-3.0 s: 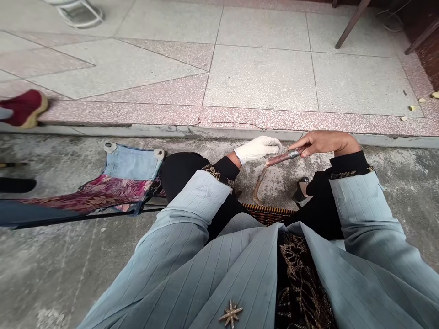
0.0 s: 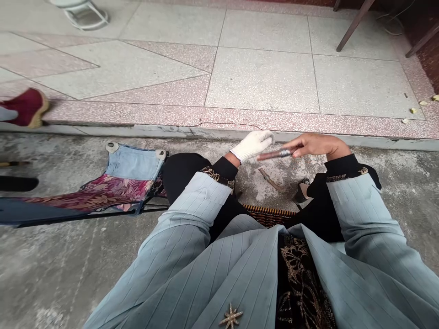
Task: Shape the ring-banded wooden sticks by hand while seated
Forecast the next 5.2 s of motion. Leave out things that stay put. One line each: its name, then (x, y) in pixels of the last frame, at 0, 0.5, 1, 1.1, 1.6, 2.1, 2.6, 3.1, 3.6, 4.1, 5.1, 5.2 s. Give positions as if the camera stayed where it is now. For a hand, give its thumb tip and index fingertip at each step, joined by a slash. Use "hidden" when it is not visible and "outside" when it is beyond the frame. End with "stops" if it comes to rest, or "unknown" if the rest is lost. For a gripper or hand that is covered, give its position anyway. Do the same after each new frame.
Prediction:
ring-banded wooden stick: (285, 153) (289, 128) (286, 168) (284, 165) (290, 128) (284, 166) (289, 129) (290, 142) (289, 130) (289, 139) (304, 115) (303, 117)
left hand: (271, 141)/(274, 143) (278, 148)/(280, 152) (273, 146)/(276, 147) (274, 145)/(277, 147) (279, 150)/(280, 153) (274, 150)/(277, 151) (280, 150)/(281, 155) (278, 152)/(277, 157) (280, 145)/(281, 150) (279, 156)/(277, 160) (283, 156)/(280, 161) (283, 157)/(279, 162)
right hand: (293, 159)/(278, 154) (292, 137)/(286, 131) (293, 170)/(285, 168) (293, 169)/(282, 167) (294, 135)/(289, 133) (290, 168)/(288, 171) (291, 134)/(294, 138) (292, 147)/(294, 147) (291, 136)/(291, 140) (292, 144)/(295, 146) (301, 119)/(305, 125) (301, 122)/(305, 128)

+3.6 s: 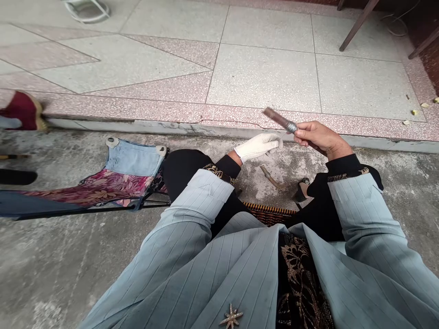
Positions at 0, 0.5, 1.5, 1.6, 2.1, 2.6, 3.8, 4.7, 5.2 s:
ring-banded wooden stick: (292, 128) (291, 138) (307, 113) (305, 115) (290, 158) (299, 122) (295, 124) (292, 133) (289, 134)
left hand: (282, 144)/(283, 149) (280, 154)/(278, 158) (285, 154)/(282, 160) (285, 155)/(281, 160) (272, 137)/(274, 142) (282, 149)/(282, 154) (283, 149)/(282, 154) (282, 150)/(280, 153) (281, 152)/(282, 152)
right hand: (293, 134)/(293, 138) (293, 143)/(297, 145) (304, 118)/(307, 124) (304, 121)/(307, 127) (297, 163)/(297, 165) (298, 129)/(303, 133) (295, 131)/(302, 135) (295, 139)/(301, 144) (291, 140)/(296, 145)

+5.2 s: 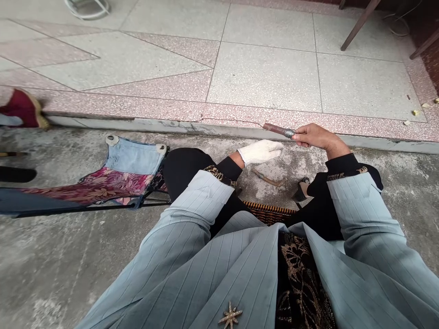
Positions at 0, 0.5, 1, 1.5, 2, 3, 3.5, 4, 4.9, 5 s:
ring-banded wooden stick: (289, 133) (288, 159) (292, 124) (292, 162) (302, 109) (279, 106) (281, 129) (280, 129) (279, 148) (276, 149)
left hand: (281, 152)/(282, 151) (276, 146)/(279, 147) (285, 147)/(286, 154) (285, 151)/(282, 156) (283, 144)/(280, 152) (273, 127)/(272, 137) (268, 133)/(267, 139) (267, 134)/(268, 137) stops
right hand: (291, 139)/(297, 144) (293, 162)/(294, 165) (295, 129)/(298, 134) (297, 165)/(298, 166) (301, 115)/(303, 124) (283, 112)/(283, 119) (284, 132)/(286, 134) (285, 134)/(280, 137) (285, 150)/(285, 154) (284, 150)/(281, 154)

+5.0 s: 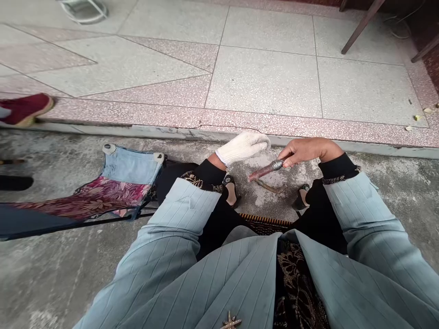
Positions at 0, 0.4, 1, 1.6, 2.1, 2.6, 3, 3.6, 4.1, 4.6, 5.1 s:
ring-banded wooden stick: (277, 164) (290, 120) (280, 168) (292, 127) (282, 163) (288, 136) (284, 165) (285, 127) (281, 166) (293, 127) (283, 167)
left hand: (267, 146)/(268, 148) (276, 150)/(277, 157) (269, 148)/(271, 151) (277, 157)/(277, 160) (273, 152)/(274, 156) (276, 158)/(274, 162) (272, 158)/(273, 159) (277, 155)/(277, 159) (274, 155)/(275, 157) (277, 157)/(276, 160) (273, 157)/(271, 160)
right hand: (285, 167)/(281, 170) (293, 127)/(294, 132) (287, 171)/(284, 173) (294, 133)/(295, 137) (289, 167)/(283, 167) (292, 142)/(291, 143) (289, 167)/(287, 170) (287, 132)/(286, 135) (288, 170)/(281, 170) (294, 134)/(297, 138) (289, 169)/(286, 171)

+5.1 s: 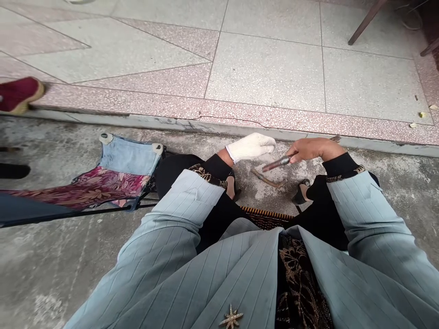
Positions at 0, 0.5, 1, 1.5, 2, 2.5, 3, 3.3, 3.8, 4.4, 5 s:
ring-banded wooden stick: (285, 161) (296, 120) (288, 162) (296, 118) (286, 165) (302, 112) (289, 159) (292, 125) (287, 161) (288, 126) (295, 123)
left hand: (274, 150)/(273, 153) (282, 154)/(278, 159) (276, 151)/(276, 153) (281, 149)/(281, 154) (277, 151)/(276, 154) (281, 153)/(281, 157) (271, 140)/(273, 144) (274, 141)/(274, 147) (274, 149)/(275, 152) (279, 151)/(277, 156) (280, 147)/(278, 153)
right hand: (291, 163)/(287, 165) (298, 127)/(298, 130) (287, 158)/(286, 157) (298, 125)/(297, 127) (292, 166)/(290, 168) (303, 119)/(302, 117) (295, 160)/(294, 164) (294, 133)/(289, 135) (293, 163)/(293, 167) (289, 133)/(289, 137) (296, 129)/(295, 134)

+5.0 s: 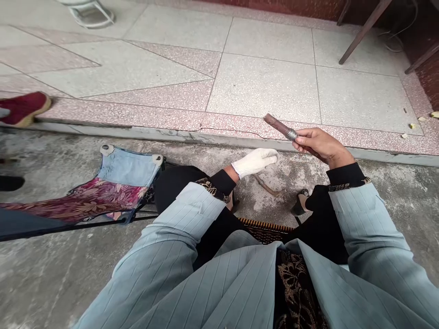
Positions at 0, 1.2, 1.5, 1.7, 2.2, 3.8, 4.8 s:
ring-banded wooden stick: (292, 135) (290, 143) (285, 177) (288, 159) (286, 149) (296, 153) (294, 166)
left hand: (279, 158)/(277, 163) (275, 165)/(273, 167) (274, 172)/(273, 173) (274, 159)/(275, 162) (278, 172)/(275, 175) unknown
right hand: (293, 141)/(292, 146) (293, 148)/(294, 151) (291, 179)/(291, 180) (292, 167)/(282, 163) (290, 154)/(290, 153) (299, 161)/(292, 161) (299, 173)/(291, 174)

